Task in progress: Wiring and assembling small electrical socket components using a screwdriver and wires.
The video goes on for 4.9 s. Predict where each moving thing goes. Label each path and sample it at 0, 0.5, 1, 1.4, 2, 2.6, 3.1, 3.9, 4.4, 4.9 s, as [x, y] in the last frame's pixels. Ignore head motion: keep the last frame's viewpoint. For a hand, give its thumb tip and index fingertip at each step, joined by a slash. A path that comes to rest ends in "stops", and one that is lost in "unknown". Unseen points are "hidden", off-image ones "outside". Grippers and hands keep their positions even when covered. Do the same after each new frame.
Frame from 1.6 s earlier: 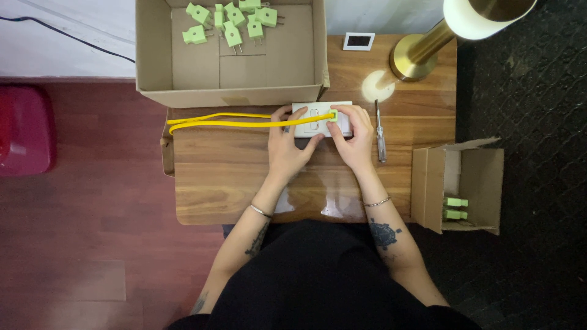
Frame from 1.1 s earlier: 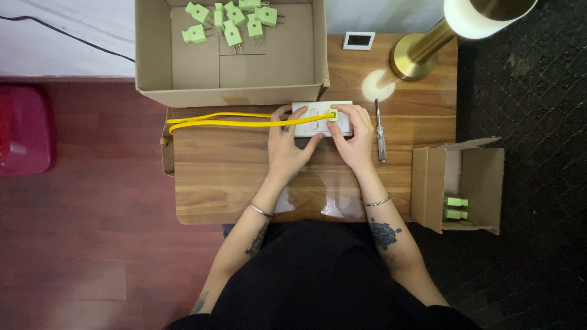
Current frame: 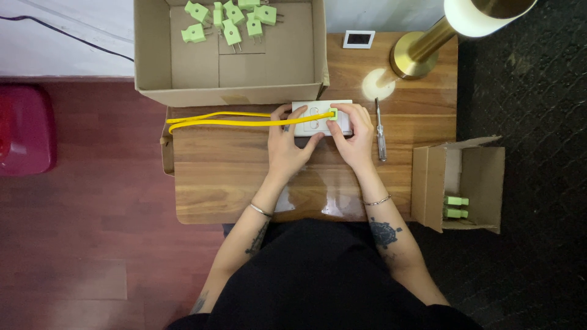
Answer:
left hand: [321, 135]/[304, 108] [322, 134]/[305, 107] [321, 134]/[305, 107] [319, 134]/[315, 109] [319, 133]/[317, 109] [318, 133]/[317, 113] [321, 135]/[316, 124] [323, 137]/[318, 123] [327, 135]/[303, 103] [326, 134]/[303, 102]

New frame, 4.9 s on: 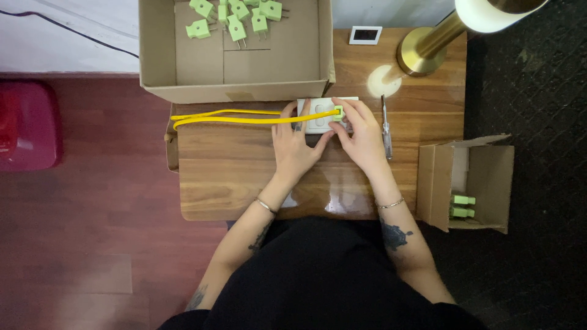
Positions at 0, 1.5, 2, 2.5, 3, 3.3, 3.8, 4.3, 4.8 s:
green two-pin plug body: [338, 113] [341, 136] [334, 159] [332, 157] stops
green plug cover: hidden [342, 135] [335, 159] [332, 156] stops
clear-handled screwdriver: [386, 129] [386, 129] [386, 129] [385, 129] [385, 128] [389, 129] [370, 145] [350, 150] [348, 150]
yellow electrical cable: [232, 120] [230, 130] [229, 137] stops
left hand: [331, 132]/[309, 100] [326, 157]/[324, 159] [326, 162]/[331, 154] [331, 164]/[328, 153] stops
right hand: [329, 122]/[332, 101] [335, 143]/[341, 124] [333, 166]/[332, 151] [378, 142]/[381, 137] [382, 140]/[395, 144] [389, 136]/[399, 137] [364, 145]/[375, 142] [338, 150]/[350, 147] [334, 148]/[346, 146]

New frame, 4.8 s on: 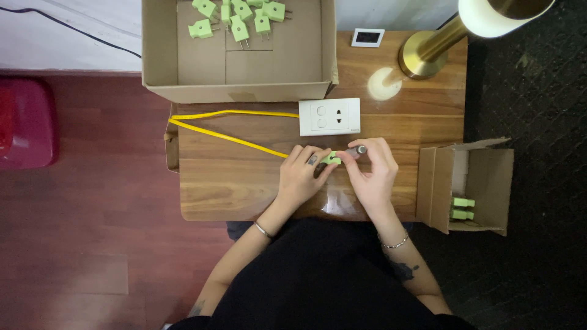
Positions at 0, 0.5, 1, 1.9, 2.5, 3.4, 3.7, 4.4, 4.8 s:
clear-handled screwdriver: [351, 152] [342, 158] [342, 159] [346, 164] [341, 154] stops
right hand: [337, 150]/[350, 147] [332, 157]/[335, 157] [339, 164]/[336, 147] [327, 171]/[338, 163] [336, 163]/[336, 142] [328, 163]/[338, 154] [334, 158]/[329, 152] [332, 161]/[333, 152] [331, 170]/[333, 147]

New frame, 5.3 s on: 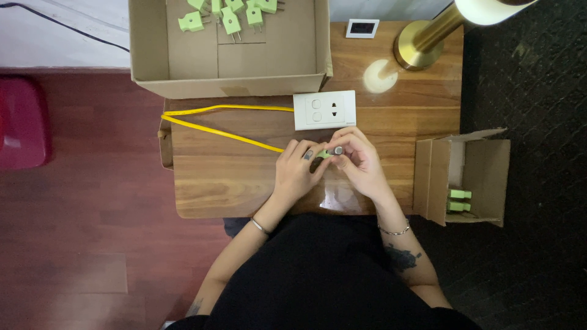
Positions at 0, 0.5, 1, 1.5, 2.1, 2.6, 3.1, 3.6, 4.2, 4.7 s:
clear-handled screwdriver: [335, 151] [343, 150] [338, 145] [338, 150] [335, 146] [342, 149] [392, 126] [386, 118] stops
left hand: [328, 159]/[325, 147] [327, 160]/[326, 147] [329, 159]/[325, 147] [329, 159]/[327, 147] [328, 161]/[326, 149] [330, 160]/[326, 147] [330, 159]/[326, 146] [330, 159]/[326, 147] [326, 160]/[326, 146] [322, 169]/[324, 154]
right hand: [331, 156]/[327, 146] [335, 153]/[339, 143] [344, 147]/[326, 135] [329, 155]/[331, 147] [332, 151]/[329, 138] [336, 152]/[336, 140] [390, 131]/[395, 131] [384, 134]/[388, 131] [354, 142]/[351, 140] [356, 142]/[353, 136]

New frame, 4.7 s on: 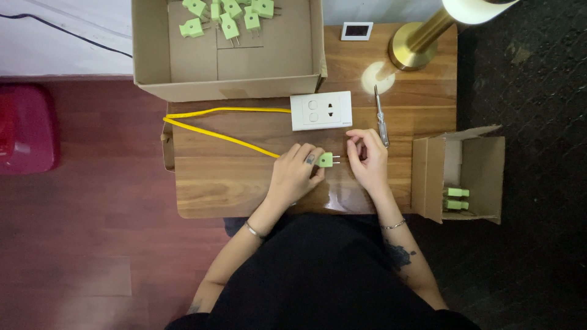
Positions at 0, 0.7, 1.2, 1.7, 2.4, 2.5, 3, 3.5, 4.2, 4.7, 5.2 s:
green plug cover: [325, 159] [325, 163] [324, 163] [325, 163] [336, 142] [336, 141] [331, 146] [333, 146] [341, 142] stops
left hand: [319, 168]/[321, 153] [321, 173]/[324, 158] [307, 168]/[308, 163] stops
right hand: [351, 140]/[348, 135] [330, 168]/[330, 155] [329, 170]/[329, 157] [327, 172]/[328, 157] [337, 150]/[340, 135] [340, 149]/[339, 136] [339, 150]/[333, 145] [337, 149]/[334, 145] [345, 151]/[344, 145] [337, 159]/[337, 159] [338, 158]/[338, 160]

